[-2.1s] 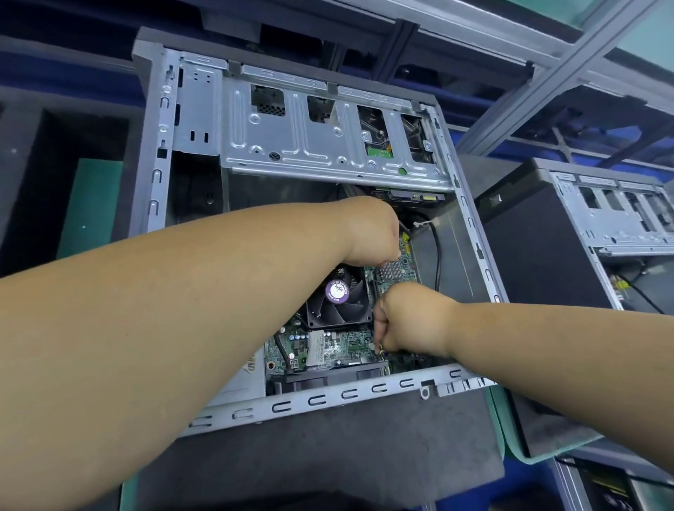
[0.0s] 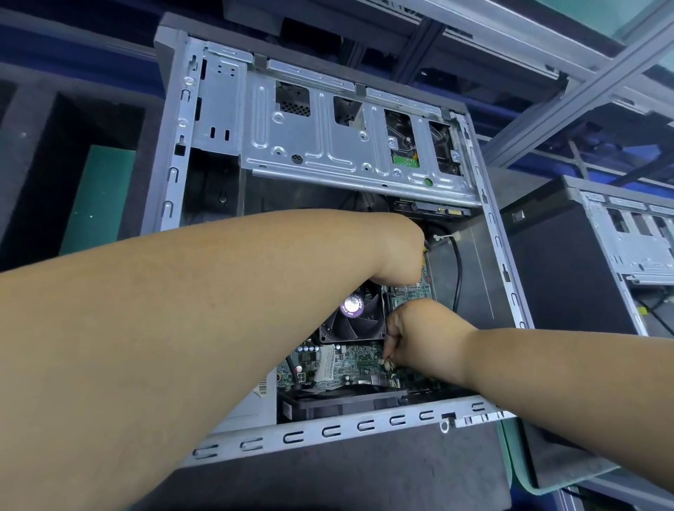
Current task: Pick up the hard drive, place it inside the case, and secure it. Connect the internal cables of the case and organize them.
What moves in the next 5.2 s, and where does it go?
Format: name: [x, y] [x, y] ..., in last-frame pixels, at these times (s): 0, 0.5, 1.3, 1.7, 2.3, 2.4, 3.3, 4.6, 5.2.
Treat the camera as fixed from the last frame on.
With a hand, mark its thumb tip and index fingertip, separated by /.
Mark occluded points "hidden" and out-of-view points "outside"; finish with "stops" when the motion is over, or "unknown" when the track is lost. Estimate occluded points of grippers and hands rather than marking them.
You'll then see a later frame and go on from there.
right hand: [389, 352]/[382, 359] [390, 352]/[383, 357] [389, 367]/[385, 353] [414, 325]/[406, 327] [500, 204]/[497, 216] [507, 202]/[498, 215] [400, 272]/[390, 279] outside/[10, 367] unknown

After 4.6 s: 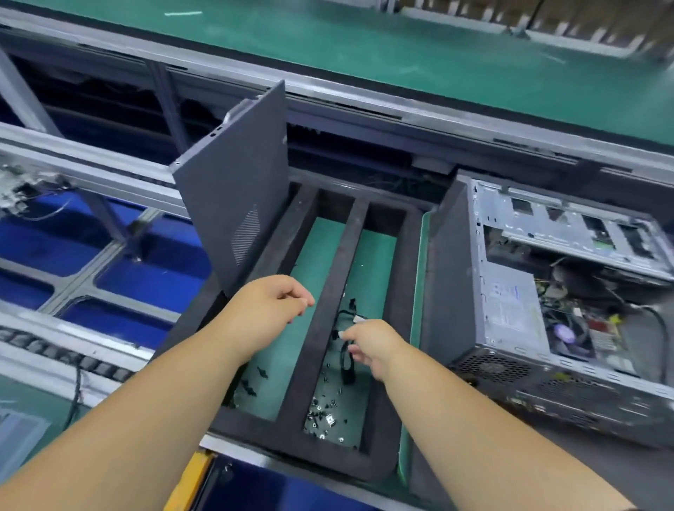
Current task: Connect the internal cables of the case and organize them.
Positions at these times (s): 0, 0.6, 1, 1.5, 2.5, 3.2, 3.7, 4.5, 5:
black power cable with white label: [348, 339] [361, 277] [414, 274] [548, 250] outside [628, 282] [623, 282] [626, 271] outside
left hand: [299, 302]/[313, 304] [348, 276]/[363, 326] [361, 248]/[357, 241] [559, 175]/[579, 150] [669, 287]/outside [642, 260]/[627, 259] [619, 256]/[619, 251] [630, 236]/[638, 244] outside
right hand: [339, 336]/[352, 324] [382, 250]/[368, 225] [485, 257]/[488, 230] [623, 250]/[647, 212] outside [653, 295]/[633, 295] [651, 297]/[652, 295] [646, 279]/[624, 286] outside/[672, 243]

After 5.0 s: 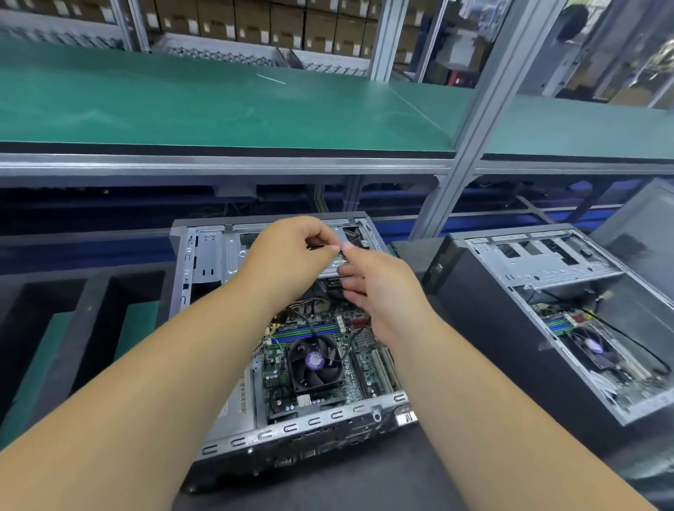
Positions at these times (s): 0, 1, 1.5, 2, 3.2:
black power cable with white label: [335, 263] [306, 292] [301, 296] [302, 295] [303, 291]
left hand: [335, 245]/[340, 249] [287, 296]/[290, 282] [282, 291]/[287, 284] stops
right hand: [341, 244]/[340, 255] [311, 315]/[322, 303] [309, 328]/[308, 321] [313, 306]/[319, 307] [308, 304]/[316, 305]

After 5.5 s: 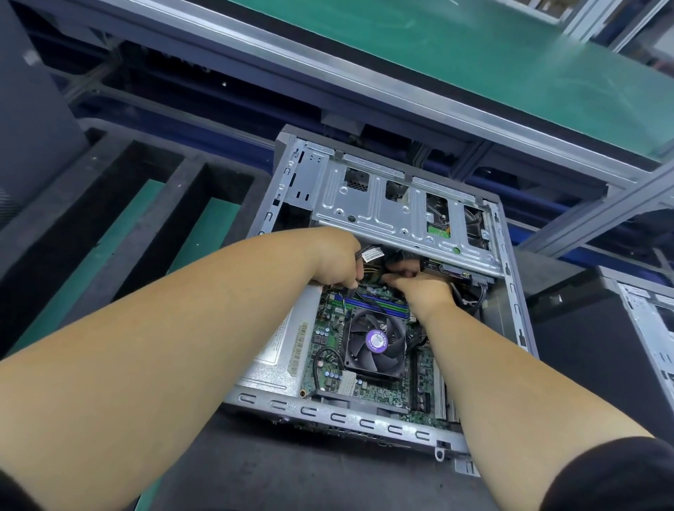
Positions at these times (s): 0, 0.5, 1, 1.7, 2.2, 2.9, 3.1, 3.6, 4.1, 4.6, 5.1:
black power cable with white label: [373, 256] [375, 260] [375, 259] [375, 258] [378, 261] [374, 259] [373, 260] [387, 270] [387, 325] hidden hidden
right hand: [383, 274]/[388, 269] [384, 275]/[386, 270] [386, 276]/[388, 273] [379, 275]/[384, 275] [386, 278]/[392, 278] [381, 279]/[390, 277] [377, 274]/[394, 270] [397, 258]/[394, 266] [182, 262]/[143, 264] outside unknown

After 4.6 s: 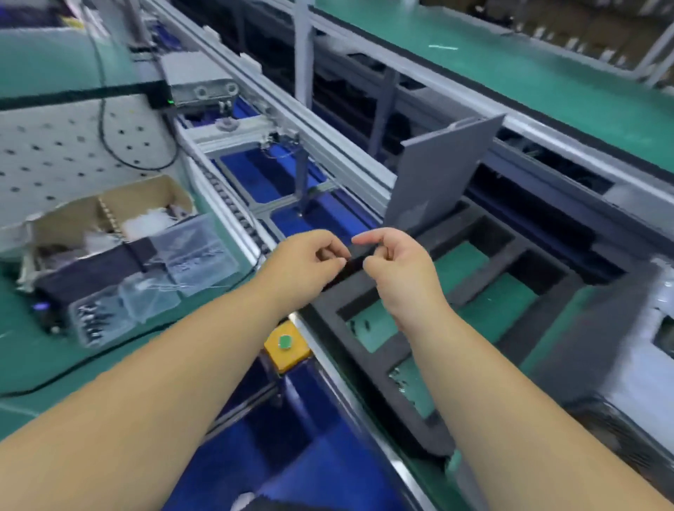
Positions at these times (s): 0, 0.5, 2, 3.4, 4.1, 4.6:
white zip tie: hidden hidden hidden [266, 170] outside outside
left hand: [340, 262]/[347, 259] [181, 255]/[191, 253] [168, 223]/[176, 226] [252, 182]/[256, 174] [669, 348]/[665, 353] outside
right hand: [373, 267]/[354, 243] [232, 246]/[215, 236] [200, 224]/[184, 221] [275, 189]/[274, 185] outside outside

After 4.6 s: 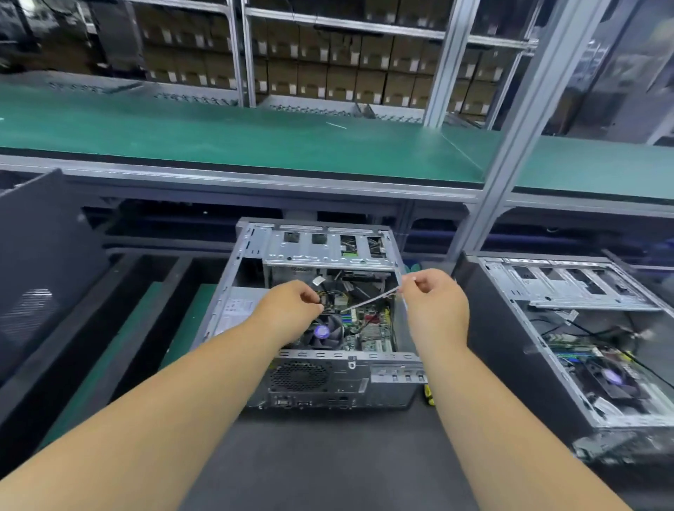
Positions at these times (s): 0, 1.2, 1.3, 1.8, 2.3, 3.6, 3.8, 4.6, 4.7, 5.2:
white zip tie: [373, 299] [374, 283] [375, 282] [379, 281] [383, 287] [377, 281] [377, 282] [377, 286] [378, 286] [379, 292]
left hand: [322, 302]/[321, 300] [364, 284]/[353, 292] [367, 284]/[356, 291] [372, 284]/[367, 285] [357, 288]/[364, 286] [373, 286]/[377, 285] [372, 286]/[375, 284] [374, 286]/[375, 287] [375, 286]/[376, 284] [376, 292]/[375, 292]
right hand: [411, 277]/[404, 286] [379, 278]/[379, 279] [379, 278]/[379, 279] [387, 277]/[388, 277] [410, 275]/[406, 275] [381, 281]/[377, 277] [383, 281]/[378, 278] [381, 284]/[378, 282] [384, 283]/[380, 283] [387, 287]/[382, 292]

